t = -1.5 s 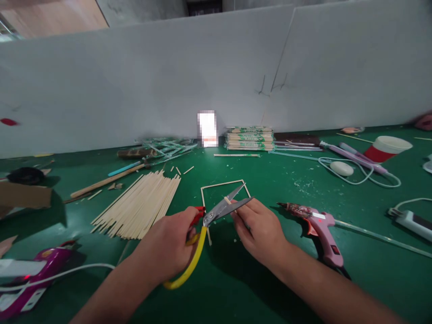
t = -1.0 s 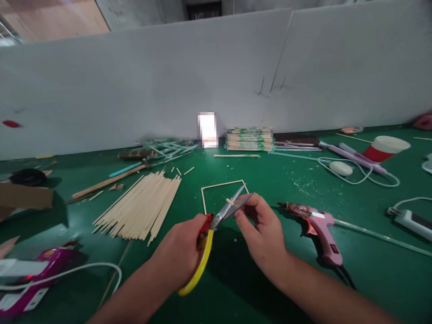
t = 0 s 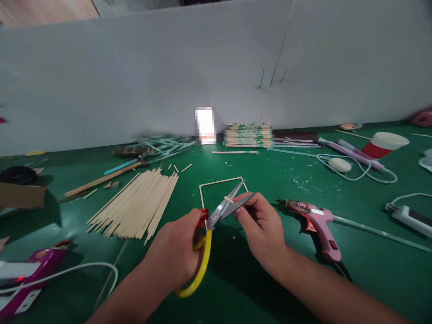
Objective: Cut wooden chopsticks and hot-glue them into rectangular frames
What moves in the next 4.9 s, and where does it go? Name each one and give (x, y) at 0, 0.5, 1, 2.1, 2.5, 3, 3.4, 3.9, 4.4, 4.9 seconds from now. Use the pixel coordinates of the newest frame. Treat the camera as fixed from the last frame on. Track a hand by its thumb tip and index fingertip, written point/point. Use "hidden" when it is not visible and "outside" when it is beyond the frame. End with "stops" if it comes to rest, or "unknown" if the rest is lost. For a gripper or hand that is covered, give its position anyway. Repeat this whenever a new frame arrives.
scissors with red and yellow handles: (209, 225) (207, 227) (208, 225) (208, 226) (208, 226) (209, 226) (207, 225) (209, 224) (209, 221) (181, 201)
left hand: (202, 242)/(202, 233) (203, 238)/(203, 236) (202, 238)/(203, 234) (204, 236)/(203, 236) (204, 238)/(204, 235) (205, 238)/(205, 233) (205, 237)/(206, 234) (205, 237)/(207, 228) (206, 238)/(210, 225) (183, 212)/(169, 201)

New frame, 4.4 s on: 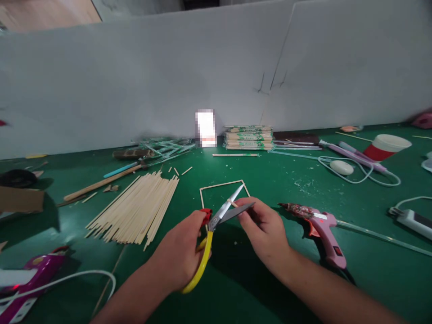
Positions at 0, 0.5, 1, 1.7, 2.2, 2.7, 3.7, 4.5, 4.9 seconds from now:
scissors with red and yellow handles: (211, 226) (181, 205) (174, 210) stops
wooden chopstick piece: (248, 214) (248, 214) (242, 219) (238, 225) (240, 219) (237, 241) (229, 246) stops
wooden chopstick piece: (203, 207) (203, 207) (203, 207) (203, 207) (203, 207) (203, 207) (203, 207) (191, 232) (194, 245)
wooden chopstick piece: (248, 194) (248, 194) (248, 194) (248, 194) (248, 194) (248, 194) (248, 194) (253, 231) (257, 251)
left hand: (207, 244)/(211, 230) (183, 216)/(169, 205) (211, 225)/(211, 210) (212, 229)/(202, 237) (186, 190)/(181, 202) (197, 197)/(189, 190) (183, 198)/(181, 192) (204, 192)/(203, 192) (210, 197)/(208, 210)
right hand: (239, 210)/(234, 208) (238, 213)/(236, 216) (230, 224)/(222, 221) (223, 228)/(220, 231) (223, 221)/(217, 218) (214, 245)/(211, 243) (224, 210)/(222, 203) (217, 188)/(215, 186) (219, 191)/(220, 194)

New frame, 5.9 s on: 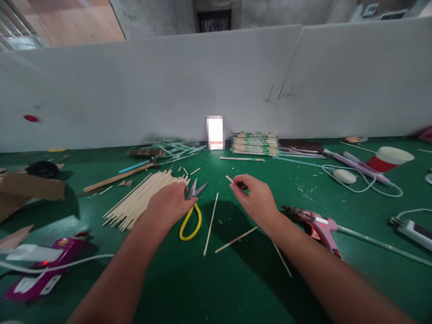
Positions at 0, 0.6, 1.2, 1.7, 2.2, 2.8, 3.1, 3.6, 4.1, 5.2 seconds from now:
wooden chopstick piece: (236, 240) (238, 238) (227, 210) (222, 199) (224, 202) (225, 201) (228, 200) stops
wooden chopstick piece: (242, 193) (241, 186) (241, 189) (234, 195) (228, 194) (229, 193) (230, 191) (229, 192) stops
wooden chopstick piece: (275, 245) (267, 237) (271, 239) (265, 221) (256, 238) (252, 245) (225, 251) stops
left hand: (196, 196)/(188, 196) (226, 244)/(224, 239) (218, 206)/(219, 204) (217, 192)/(222, 182) (220, 197)/(230, 180) (222, 195)/(224, 180) (224, 195)/(227, 182) (225, 193)/(225, 177) (226, 192)/(229, 185) (227, 193)/(230, 192)
right hand: (233, 185)/(231, 185) (237, 180)/(236, 179) (238, 177)/(237, 178) (230, 186)/(229, 187) (225, 188)/(226, 189) (227, 189)/(224, 193) (227, 189)/(226, 192) (232, 194)/(224, 193) (229, 196)/(221, 196) (229, 198)/(224, 202)

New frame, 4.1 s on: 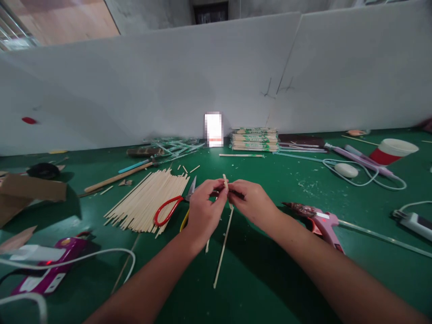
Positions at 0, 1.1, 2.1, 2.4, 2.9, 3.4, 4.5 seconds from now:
wooden chopstick piece: (223, 248) (223, 247) (213, 238) (212, 238) (212, 238) (212, 239) (215, 241)
left hand: (225, 189)/(228, 182) (226, 190)/(229, 189) (227, 190)/(230, 188) (228, 190)/(230, 187) (229, 191)/(230, 189) (230, 193)/(231, 192) (184, 210)/(181, 195)
right hand: (228, 193)/(220, 193) (228, 195)/(223, 199) (231, 194)/(227, 198) (232, 195)/(227, 199) (230, 198)/(229, 203) (228, 199)/(224, 202) (230, 196)/(225, 200)

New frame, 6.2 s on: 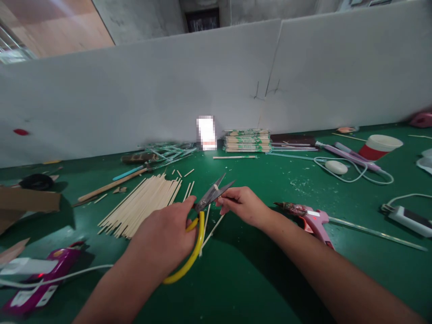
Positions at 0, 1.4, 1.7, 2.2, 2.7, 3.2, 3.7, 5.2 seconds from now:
scissors with red and yellow handles: (199, 208) (209, 204) (209, 205) (208, 204) (209, 205) (209, 206) (210, 205) (187, 184)
wooden chopstick piece: (220, 198) (207, 254) stops
wooden chopstick piece: (220, 196) (232, 190) (232, 191) (231, 191) (233, 191) (232, 192) (233, 193) (233, 197)
wooden chopstick piece: (206, 241) (229, 231) stops
left hand: (194, 222)/(196, 199) (208, 220)/(213, 198) (209, 215)/(214, 203) (208, 216)/(213, 198) (207, 217)/(211, 195) (209, 215)/(213, 203) (208, 215)/(213, 197) (213, 199)/(212, 196)
right hand: (217, 200)/(215, 206) (224, 189)/(225, 191) (224, 190)/(225, 191) (225, 190)/(225, 192) (226, 191)/(227, 194) (225, 191)/(226, 194) (225, 192)/(225, 196) (220, 198)/(219, 199)

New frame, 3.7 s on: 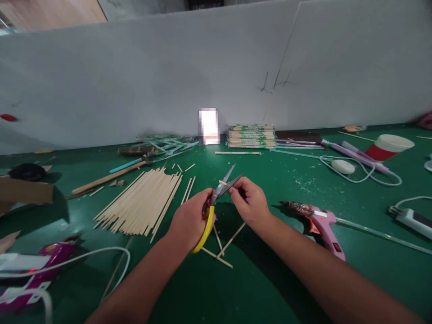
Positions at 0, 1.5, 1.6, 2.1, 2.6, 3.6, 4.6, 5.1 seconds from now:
scissors with red and yellow handles: (213, 202) (188, 178) stops
wooden chopstick piece: (238, 190) (237, 194) (237, 195) (238, 197) (239, 194) (238, 176) (227, 206) (206, 208)
wooden chopstick piece: (238, 230) (238, 230) (238, 230) (238, 230) (238, 230) (238, 230) (253, 224) (255, 210)
left hand: (211, 213)/(215, 194) (217, 195)/(215, 192) (216, 195)/(213, 193) (217, 197)/(210, 199) (217, 195)/(208, 200) (233, 189)/(235, 188) (217, 211)/(217, 213) (203, 193)/(202, 191)
right hand: (230, 189)/(230, 193) (223, 194)/(221, 195) (223, 195)/(221, 197) (223, 196)/(221, 199) (223, 193)/(219, 194) (246, 159)/(241, 164) (254, 216)/(251, 216) (228, 250)/(218, 234)

